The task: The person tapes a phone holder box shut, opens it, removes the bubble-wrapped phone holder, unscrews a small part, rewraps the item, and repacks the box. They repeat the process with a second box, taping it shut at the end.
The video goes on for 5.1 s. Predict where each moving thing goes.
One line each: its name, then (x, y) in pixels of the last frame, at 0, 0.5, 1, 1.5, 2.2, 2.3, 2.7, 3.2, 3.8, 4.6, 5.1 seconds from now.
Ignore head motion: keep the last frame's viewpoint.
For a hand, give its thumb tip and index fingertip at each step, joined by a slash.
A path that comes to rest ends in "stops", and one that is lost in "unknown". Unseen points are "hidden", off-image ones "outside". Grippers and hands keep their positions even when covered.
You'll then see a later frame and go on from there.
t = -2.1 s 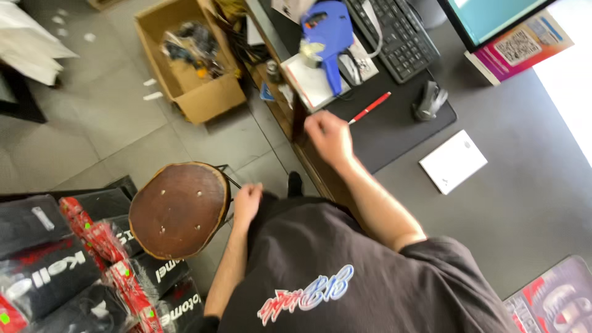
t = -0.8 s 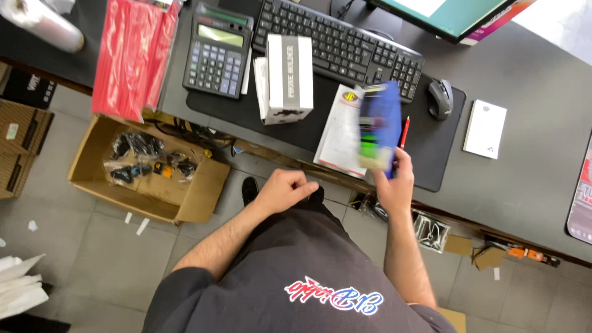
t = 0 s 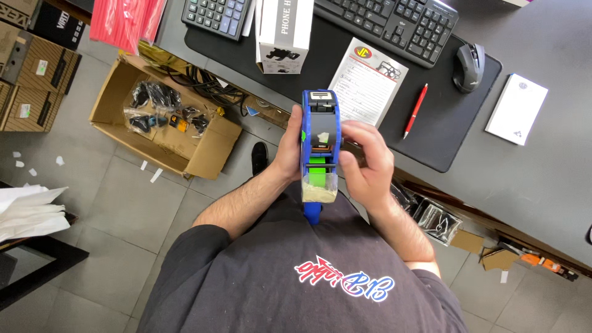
blue price label gun: (320, 146) (254, 107) (225, 87) (224, 87) (221, 85) (227, 87) (289, 106) (286, 135) (262, 108) (249, 84) (274, 99)
white phone holder box: (285, 33) (285, 33) (285, 33) (285, 33) (285, 33) (285, 33) (285, 33) outside outside outside (142, 2)
left hand: (296, 102)/(341, 117) (229, 56)/(277, 72) (202, 40)/(249, 67) (195, 25)/(250, 47) (188, 18)/(240, 47) (182, 18)/(233, 50) (217, 70)/(251, 52) outside outside outside outside
right hand: (343, 152)/(343, 126) (273, 97)/(274, 83) (236, 76)/(241, 62) (234, 84)/(245, 63) (238, 89)/(244, 69) (228, 107)/(227, 68) (242, 133)/(257, 131) (242, 144)/(247, 115) (233, 120)/(255, 81) (247, 119)/(263, 118) (261, 148)/(272, 105)

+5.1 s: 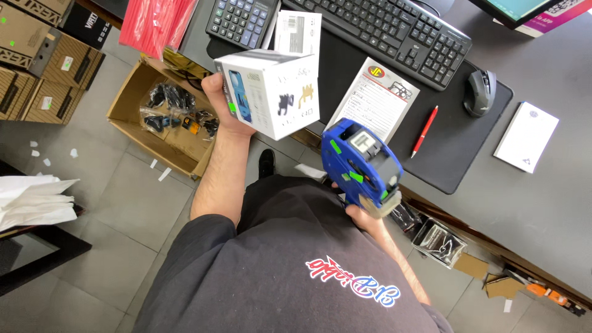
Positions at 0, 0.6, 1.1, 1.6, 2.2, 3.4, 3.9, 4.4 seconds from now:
blue price label gun: (361, 166) (331, 167) (365, 169) (429, 117) (414, 115) (446, 136) (444, 150) (419, 146)
white phone holder box: (270, 93) (252, 97) (255, 93) (287, 117) (300, 133) (295, 142) (296, 139) (260, 117)
left hand: (219, 75)/(264, 55) (221, 91)/(250, 52) (205, 87)/(245, 64) (234, 122)/(257, 66) (254, 128)/(278, 68) (266, 166)/(280, 93) (275, 167)/(281, 90) (230, 154)/(229, 75)
right hand: (349, 209)/(353, 168) (327, 203)/(330, 180) (337, 201)/(339, 184) (353, 153)/(359, 141) (346, 152)/(352, 138) (355, 168)/(364, 154) (345, 172)/(359, 156) (353, 171)/(356, 159)

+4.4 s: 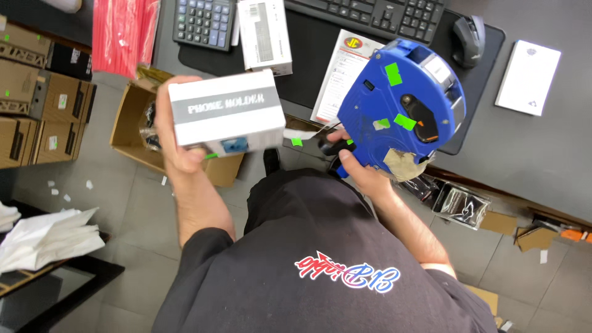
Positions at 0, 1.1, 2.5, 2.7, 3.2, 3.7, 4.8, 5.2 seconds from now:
blue price label gun: (403, 109) (338, 150) (365, 152) (347, 151) (308, 158) (403, 91) (375, 87) (375, 87)
white phone holder box: (228, 113) (245, 91) (208, 114) (210, 115) (197, 111) (224, 109) (264, 106) (266, 105)
left hand: (207, 156)/(190, 77) (261, 151)/(225, 113) (182, 147)/(165, 86) (177, 140)/(176, 65) (149, 130)/(155, 66) (172, 110)/(194, 68) (217, 103)/(240, 85) (222, 104)/(244, 82)
right hand: (341, 149)/(343, 136) (327, 172)/(333, 142) (362, 191)/(378, 131) (353, 186)/(345, 148) (322, 192)/(336, 174) (416, 133)/(432, 109) (310, 131)/(310, 131) (310, 121)/(313, 121)

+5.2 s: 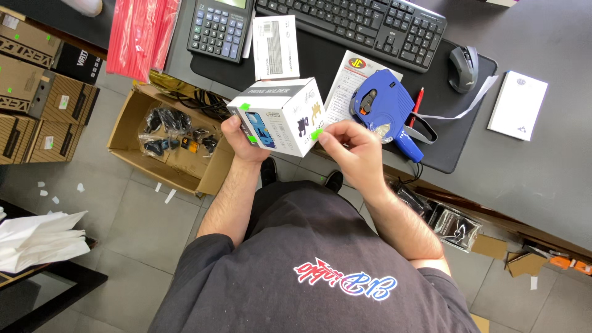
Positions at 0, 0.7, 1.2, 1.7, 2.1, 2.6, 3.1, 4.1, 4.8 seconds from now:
white phone holder box: (278, 116) (307, 133) (324, 121) (319, 134) (324, 128) (317, 150) (322, 147) (323, 150) (320, 154)
left hand: (235, 113)/(259, 94) (273, 156)/(285, 92) (292, 131)/(293, 133) (285, 127)/(285, 129) (295, 141)/(293, 135) (317, 183)/(317, 118) (315, 180)/(323, 145) (302, 168)/(289, 110) (308, 165)/(293, 116)
right hand: (319, 134)/(321, 134) (318, 174)/(343, 105) (320, 160)/(360, 103) (318, 169)/(346, 112) (323, 161)/(354, 109) (315, 173)/(327, 125) (374, 153)/(349, 112) (319, 176)/(351, 131) (317, 183)/(340, 130)

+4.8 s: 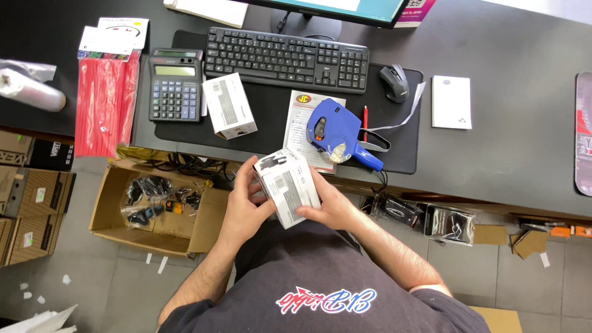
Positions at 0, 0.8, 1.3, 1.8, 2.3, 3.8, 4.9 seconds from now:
white phone holder box: (288, 187) (289, 178) (288, 175) (383, 178) (493, 160) (582, 151) (586, 162)
bubble wrap bag: hidden (302, 182) (298, 179) (347, 186) (431, 172) (475, 164) (468, 167)
left hand: (279, 199)/(255, 159) (255, 185)/(262, 153) (270, 162)/(275, 140) (334, 168)/(333, 143) (422, 200)/(408, 181) (485, 181)/(461, 156) (486, 178)/(485, 161)
right hand: (292, 214)/(301, 161) (314, 182)/(301, 158) (325, 174)/(300, 156) (370, 190)/(351, 174) (450, 190)/(437, 163) (493, 146)/(487, 136) (464, 186)/(465, 161)

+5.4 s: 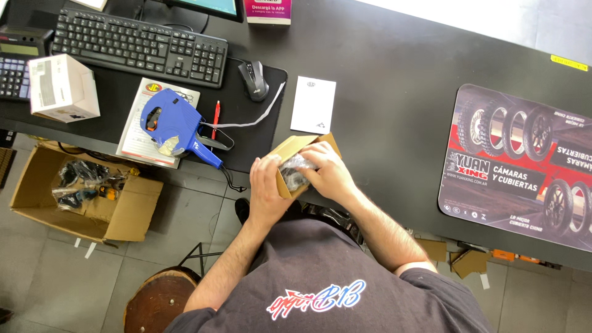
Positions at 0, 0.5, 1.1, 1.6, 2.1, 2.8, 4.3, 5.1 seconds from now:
white phone holder box: (301, 165) (283, 163) (279, 151) stops
bubble wrap bag: (296, 172) (317, 150) (334, 135) (308, 153) (302, 158) (339, 145) (383, 161) (383, 161)
black phone holder mount: hidden (315, 151) (337, 134) (309, 151) (304, 157) (294, 178) (291, 191) (275, 234)
left hand: (307, 185)/(279, 160) (300, 179)/(266, 152) (300, 202)/(247, 149) (301, 179)/(288, 162) (274, 170)/(284, 177) (281, 185)/(282, 179) (273, 185)/(273, 164) (268, 218)/(274, 210)
right hand: (298, 167)/(300, 159) (331, 134)/(328, 137) (326, 139)/(320, 131) (312, 159)/(308, 140) (316, 151)/(306, 132) (372, 127)/(356, 121) (305, 208)/(302, 176) (309, 225)/(314, 210)

